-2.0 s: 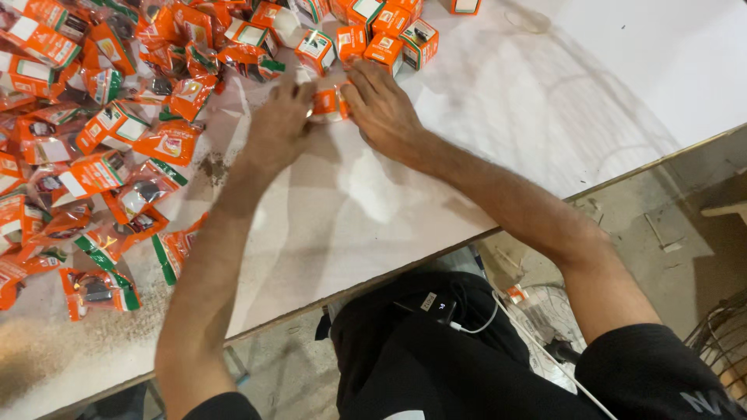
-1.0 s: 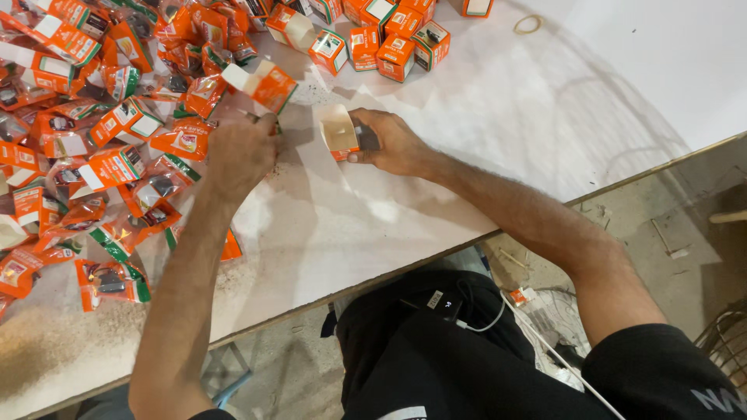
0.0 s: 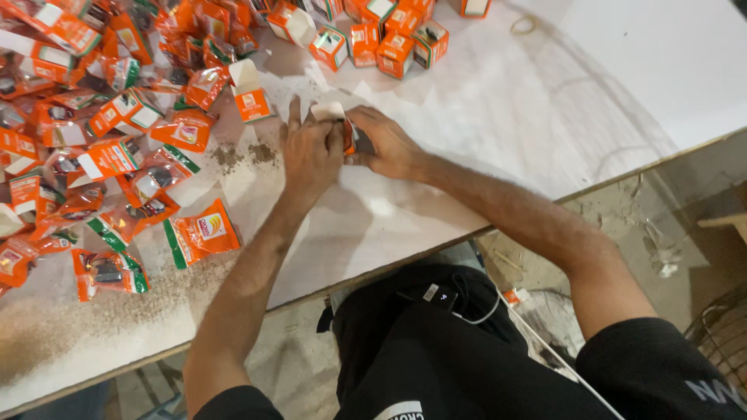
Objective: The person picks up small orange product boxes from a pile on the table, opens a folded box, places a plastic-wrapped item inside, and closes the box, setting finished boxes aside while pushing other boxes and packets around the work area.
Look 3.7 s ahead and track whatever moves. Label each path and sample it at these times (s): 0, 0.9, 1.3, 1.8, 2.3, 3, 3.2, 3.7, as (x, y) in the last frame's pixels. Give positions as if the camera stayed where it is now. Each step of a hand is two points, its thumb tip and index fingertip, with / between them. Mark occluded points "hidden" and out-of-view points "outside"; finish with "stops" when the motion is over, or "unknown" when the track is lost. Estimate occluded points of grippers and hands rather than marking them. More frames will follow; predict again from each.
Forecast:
small orange product box: (349, 134) (337, 145) (343, 137) (336, 136) hidden hidden hidden hidden
small orange product box: (252, 102) (252, 102) (252, 102) (252, 102) (341, 113) (345, 128) (358, 129) (354, 135)
orange and green plastic packet: (183, 129) (183, 129) (183, 129) (183, 129) (183, 129) (282, 134) (332, 127) (338, 133)
left hand: (338, 130)/(338, 123) (326, 133)/(331, 126) (344, 157)/(338, 137) (335, 161)/(338, 137) (312, 143)/(321, 112) (305, 142)/(281, 128) (344, 145)/(327, 122) (337, 127)/(314, 115)
right hand: (346, 164)/(339, 119) (347, 157)/(335, 133) (342, 158)/(348, 116) (351, 155)/(339, 136) (336, 145)/(344, 86) (349, 160)/(343, 119) stops

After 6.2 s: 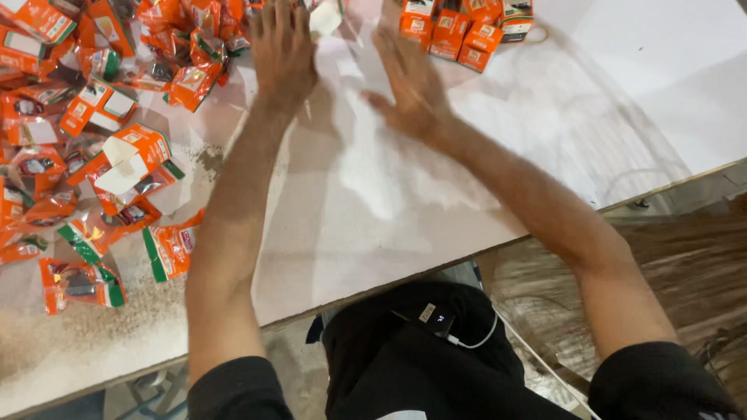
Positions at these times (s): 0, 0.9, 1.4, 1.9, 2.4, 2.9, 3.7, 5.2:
small orange product box: (322, 19) (347, 133) (353, 134) (349, 139) (337, 140) (340, 142) (343, 138) (397, 61)
orange and green plastic packet: (193, 85) (283, 127) (338, 133) (333, 135) hidden hidden hidden hidden
left hand: (304, 32)/outside (301, 137)/(279, 112) (349, 148)/(338, 127) (335, 126)/(311, 107) (318, 136)/(334, 122) (336, 127)/(337, 118) (343, 166)/(350, 139) (235, 246)/(207, 185)
right hand: (362, 87)/(384, 24) (348, 160)/(345, 116) (341, 165)/(344, 125) (339, 167)/(338, 125) (351, 160)/(339, 137) (345, 157)/(349, 137) (348, 156)/(342, 115) (318, 151)/(326, 105)

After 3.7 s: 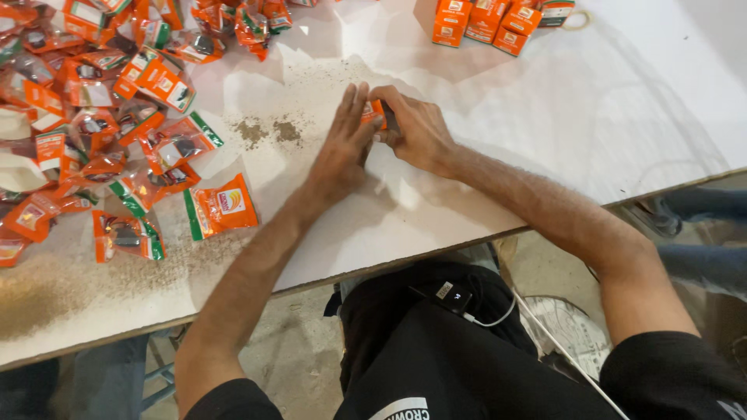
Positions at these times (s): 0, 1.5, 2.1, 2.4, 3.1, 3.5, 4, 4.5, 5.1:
small orange product box: (373, 114) (437, 37) stops
small orange product box: hidden (354, 112) (369, 116) (367, 110) (359, 116) (356, 117) (361, 111) (368, 96) (405, 54)
orange and green plastic packet: (221, 208) (221, 208) (361, 98) (362, 101) (349, 105) hidden hidden hidden hidden
orange and green plastic packet: hidden hidden hidden hidden (254, 29) (254, 29) (254, 29) (254, 29) (292, 70)
left hand: (371, 144)/(380, 118) (265, 215)/(242, 154) (365, 128)/(337, 104) (360, 113)/(356, 92) (350, 101)/(354, 89) (350, 99)/(353, 95) (357, 120)/(355, 107) (329, 125)/(313, 91) (280, 56)/outside
right hand: (377, 135)/(374, 93) (348, 129)/(359, 84) (359, 138)/(368, 102) (362, 136)/(375, 92) (366, 137)/(362, 100) (368, 137)/(362, 105) (362, 130)/(375, 92) (373, 112)/(361, 64) (360, 106)/(371, 53)

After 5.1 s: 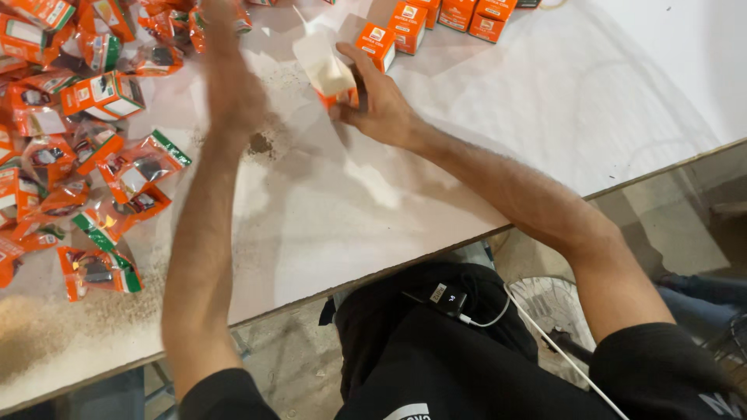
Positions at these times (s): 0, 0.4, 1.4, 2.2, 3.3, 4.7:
small orange product box: (333, 79) (330, 107) (332, 113) (333, 111) (339, 114) hidden
small orange product box: hidden hidden hidden hidden (251, 55) (338, 105)
orange and green plastic packet: (256, 77) (283, 101) (320, 112) hidden hidden hidden
orange and green plastic packet: hidden (197, 41) (197, 41) (197, 41) (197, 41) (267, 102)
left hand: (243, 61)/outside (274, 105)/(272, 72) (318, 105)/(303, 86) (323, 113)/(322, 93) (325, 124)/(322, 117) (270, 94)/(257, 76)
right hand: (333, 109)/(338, 50) (340, 127)/(330, 83) (337, 137)/(335, 86) (333, 132)/(337, 95) (336, 137)/(328, 82) (338, 132)/(332, 91)

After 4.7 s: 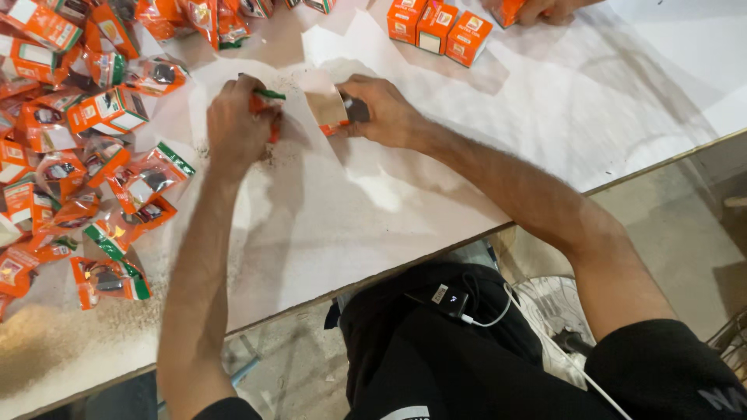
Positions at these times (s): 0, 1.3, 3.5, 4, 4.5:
orange and green plastic packet: (231, 26) (231, 26) (231, 26) (247, 36) (275, 83)
left hand: (269, 103)/(256, 86) (321, 94)/(316, 95) (321, 11)/outside (258, 40)/outside (278, 105)/(270, 72)
right hand: (336, 137)/(329, 97) (338, 136)/(327, 87) (354, 65)/(357, 36) (341, 109)/(336, 65) (341, 117)/(339, 73)

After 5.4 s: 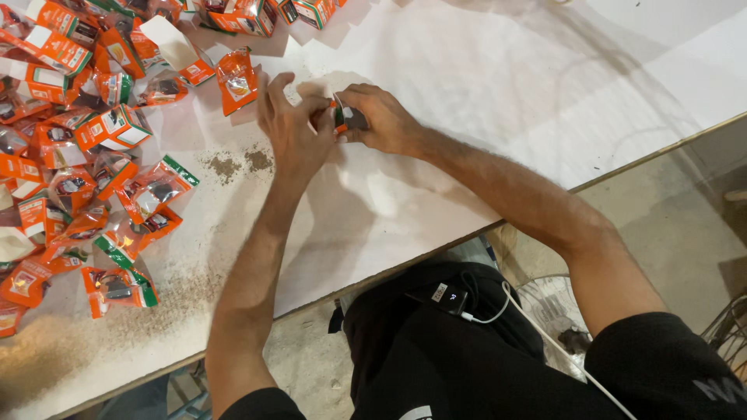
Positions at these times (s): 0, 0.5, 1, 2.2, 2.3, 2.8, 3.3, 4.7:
small orange product box: (344, 117) (330, 122) (335, 124) (335, 102) (388, 21) hidden hidden hidden
small orange product box: hidden hidden hidden hidden hidden (308, 55) (333, 99) (334, 124)
orange and green plastic packet: (237, 81) (237, 81) (237, 81) (237, 81) (237, 81) (237, 81) (240, 65) (323, 121)
left hand: (327, 116)/(326, 105) (326, 107)/(313, 104) (320, 108)/(316, 104) (316, 126)/(306, 102) (262, 71)/(224, 36) (321, 60)/(298, 27) (250, 63)/(225, 47) (320, 107)/(313, 112)
right hand: (338, 144)/(335, 108) (343, 143)/(328, 104) (341, 142)/(329, 108) (357, 112)/(342, 69) (362, 84)/(367, 19) (347, 87)/(355, 47) (335, 119)/(341, 55) (334, 144)/(332, 98)

